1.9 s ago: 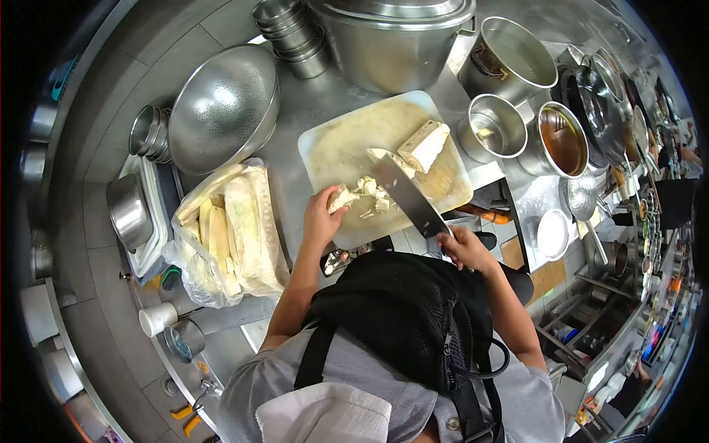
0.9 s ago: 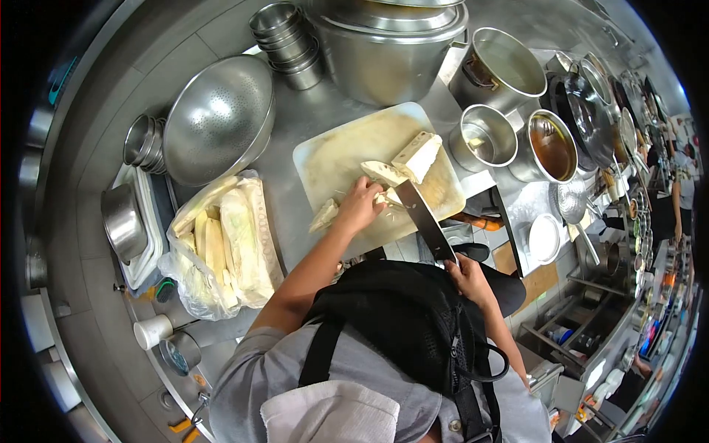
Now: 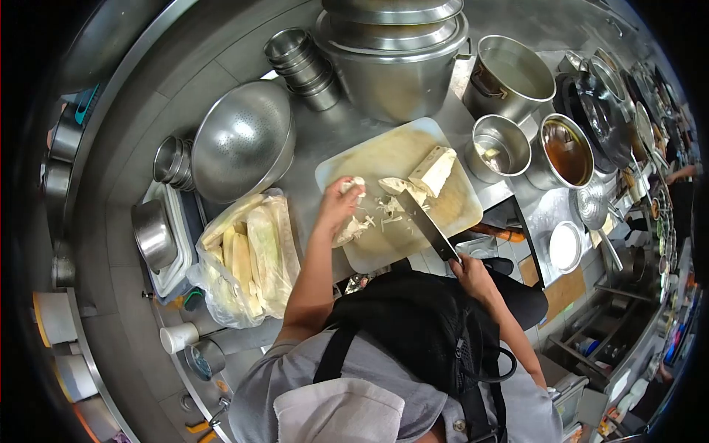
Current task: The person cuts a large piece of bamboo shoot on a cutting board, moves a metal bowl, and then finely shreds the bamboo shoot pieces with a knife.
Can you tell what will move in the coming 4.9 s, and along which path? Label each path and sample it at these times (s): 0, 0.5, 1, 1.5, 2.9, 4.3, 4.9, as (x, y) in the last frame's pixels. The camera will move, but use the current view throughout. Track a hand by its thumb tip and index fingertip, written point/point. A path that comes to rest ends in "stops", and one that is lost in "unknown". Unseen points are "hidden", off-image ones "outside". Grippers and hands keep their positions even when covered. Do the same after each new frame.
steel cleaver: (429, 227) (454, 212) (470, 230) (470, 231) (401, 232) (368, 186) (367, 217)
small tapered bamboo shoot piece: (350, 230) (350, 230) (350, 230) hidden (352, 230) (383, 228) (380, 232)
handful of chopped bamboo shoot: (353, 185) (272, 143) (260, 154) stops
thin bamboo shoot strip: (393, 219) (393, 219) (411, 213) (480, 145) (487, 154) hidden hidden
left hand: (362, 189)/(359, 182) (262, 125)/(252, 111) (394, 218)/(402, 205) (465, 155)/(471, 140) (350, 243)/(338, 223) (379, 241)/(372, 235) (376, 243)/(370, 239)
right hand: (453, 262)/(456, 259) (471, 257)/(469, 263) (478, 266)/(476, 278) (476, 267)/(473, 278) (430, 263)/(434, 266) (397, 233)/(404, 229) (394, 243)/(401, 240)

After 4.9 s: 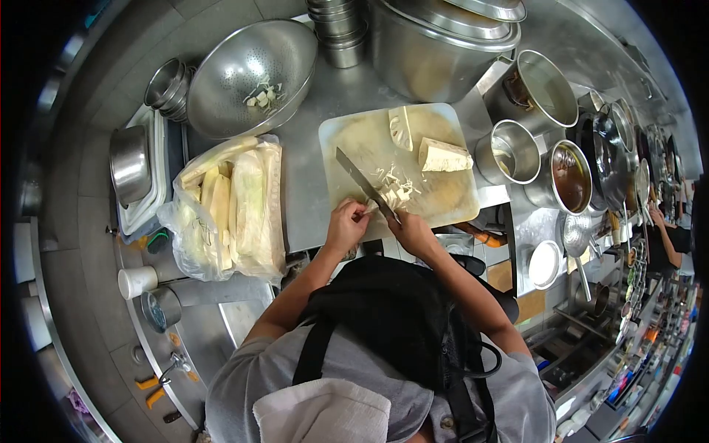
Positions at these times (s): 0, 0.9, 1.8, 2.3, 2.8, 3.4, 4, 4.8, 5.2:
steel cleaver: (367, 186) (421, 215) (363, 143) (438, 210) (439, 210) (434, 181) (427, 174) (401, 165) (404, 166)
bamboo shoot wedge: (400, 128) (400, 128) (400, 128) (403, 129) (391, 154) (391, 179) (399, 185) stops
small tapered bamboo shoot piece: (377, 204) (403, 188) (256, 65) hidden hidden hidden hidden hidden hidden
left hand: (370, 214)/(365, 209) (417, 197)/(409, 177) (269, 56)/(255, 52) (403, 124)/(410, 107) (376, 155)/(376, 145) (391, 191)/(386, 168) (400, 197)/(395, 173) stops
right hand: (389, 218)/(396, 218) (427, 252)/(422, 267) (390, 181)/(393, 196) (449, 252)/(450, 263) (450, 250)/(448, 262) (440, 231)/(441, 229) (426, 205)/(431, 208) (417, 214)/(421, 212) (419, 216)/(423, 215)

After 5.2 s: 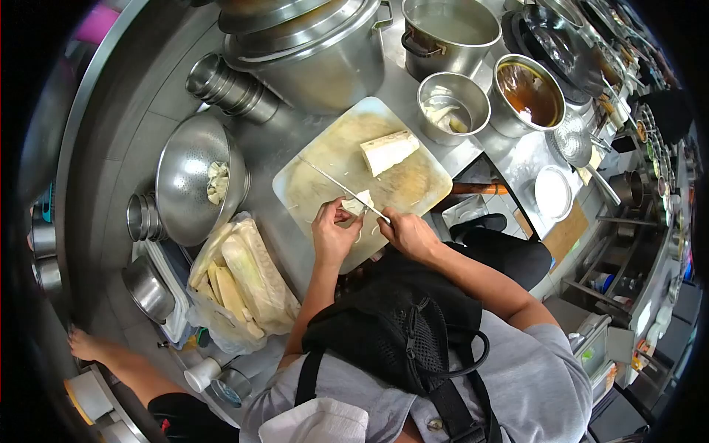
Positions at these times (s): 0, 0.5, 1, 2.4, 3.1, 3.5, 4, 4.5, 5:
steel cleaver: (346, 188) (356, 194) (354, 191) (346, 180) (376, 193) (368, 194) (362, 191) (371, 185) (392, 207)
bamboo shoot wedge: (356, 204) (319, 195) (350, 204) (346, 204) (360, 205) (354, 209) (328, 214) (326, 212) hidden
pile of sliced bamboo shoot: hidden hidden hidden hidden hidden hidden hidden (350, 203) (334, 199)
left hand: (361, 215)/(344, 197) (333, 198)/(319, 189) (359, 214)/(341, 191) (359, 213)/(345, 200) (370, 208)/(359, 194) (365, 214)/(355, 199) (341, 214)/(330, 207) (340, 217)/(325, 196) (341, 213)/(328, 204)
right hand: (383, 225)/(388, 221) (392, 227)/(397, 223) (388, 226)/(395, 221) (385, 217)/(392, 214) (411, 222)/(419, 218) (403, 222)/(411, 221) (395, 219)/(403, 214) (407, 221)/(412, 217) (428, 238)/(433, 233)

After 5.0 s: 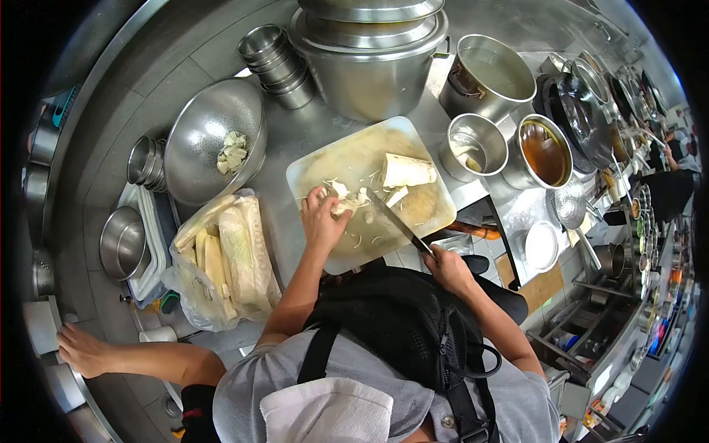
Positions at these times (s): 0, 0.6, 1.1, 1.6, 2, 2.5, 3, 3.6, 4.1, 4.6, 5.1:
steel cleaver: (399, 223) (445, 236) (445, 236) (446, 237) (427, 231) (397, 222) (392, 224) (396, 218) (386, 230) (424, 235) (378, 231)
bamboo shoot trimming: (395, 196) (401, 197) (404, 197) (464, 141) (464, 141) hidden hidden hidden hidden hidden hidden
pile of sliced bamboo shoot: (347, 200) (340, 203) (340, 203) (340, 203) (343, 201) (364, 212) (371, 209) (356, 215) (335, 213) (377, 203) (374, 205)
left hand: (350, 215)/(339, 203) (390, 205)/(392, 200) (401, 209)/(395, 198) (429, 129)/(423, 100) (338, 216)/(333, 201) (365, 223)/(353, 207) (370, 223)/(358, 211) (337, 199)/(331, 180) (324, 215)/(312, 200) (385, 212)/(373, 185) (377, 209)/(365, 194)
right hand: (425, 259)/(430, 255) (458, 274)/(459, 283) (458, 272)/(457, 285) (457, 273)/(456, 286) (452, 268)/(452, 275) (426, 261)/(429, 257) (422, 256)/(427, 250) (423, 258)/(427, 253) (416, 267)/(422, 263) (436, 271)/(432, 283) (393, 253)/(396, 269)

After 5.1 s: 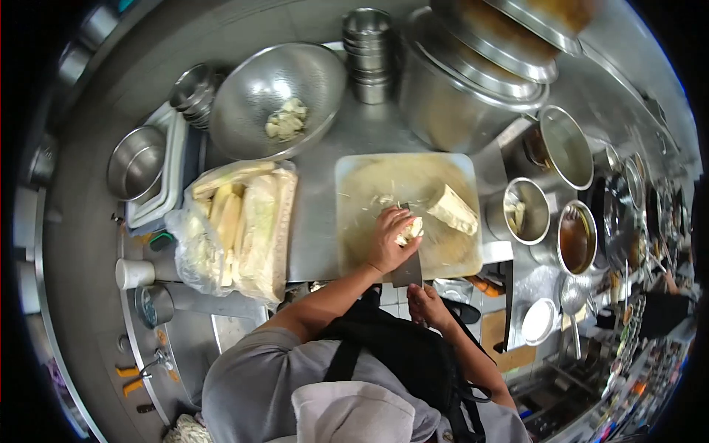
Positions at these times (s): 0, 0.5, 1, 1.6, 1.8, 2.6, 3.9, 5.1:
steel cleaver: (407, 257) (361, 157) (450, 272) (408, 256) (386, 249) (461, 274) (451, 258) (472, 189)
large bamboo shoot chunk: (452, 209) (452, 209) (452, 209) (452, 209) (452, 209) (452, 209) (413, 220) (414, 231)
pile of sliced bamboo shoot: (409, 229) (285, 84) (291, 118) stops
left hand: (418, 237)/(412, 218) (294, 82)/(273, 71) (409, 210)/(406, 191) (395, 237)/(389, 215) (377, 215)/(375, 198) (439, 197)/(450, 181) (398, 235)/(399, 207) (404, 253)/(395, 218)
right hand: (413, 283)/(409, 299) (390, 202)/(391, 220) (457, 312)/(452, 322) (419, 294)/(416, 304) (396, 279)/(395, 292) (460, 314)/(453, 323) (450, 297)/(462, 280) (449, 247)/(452, 246)

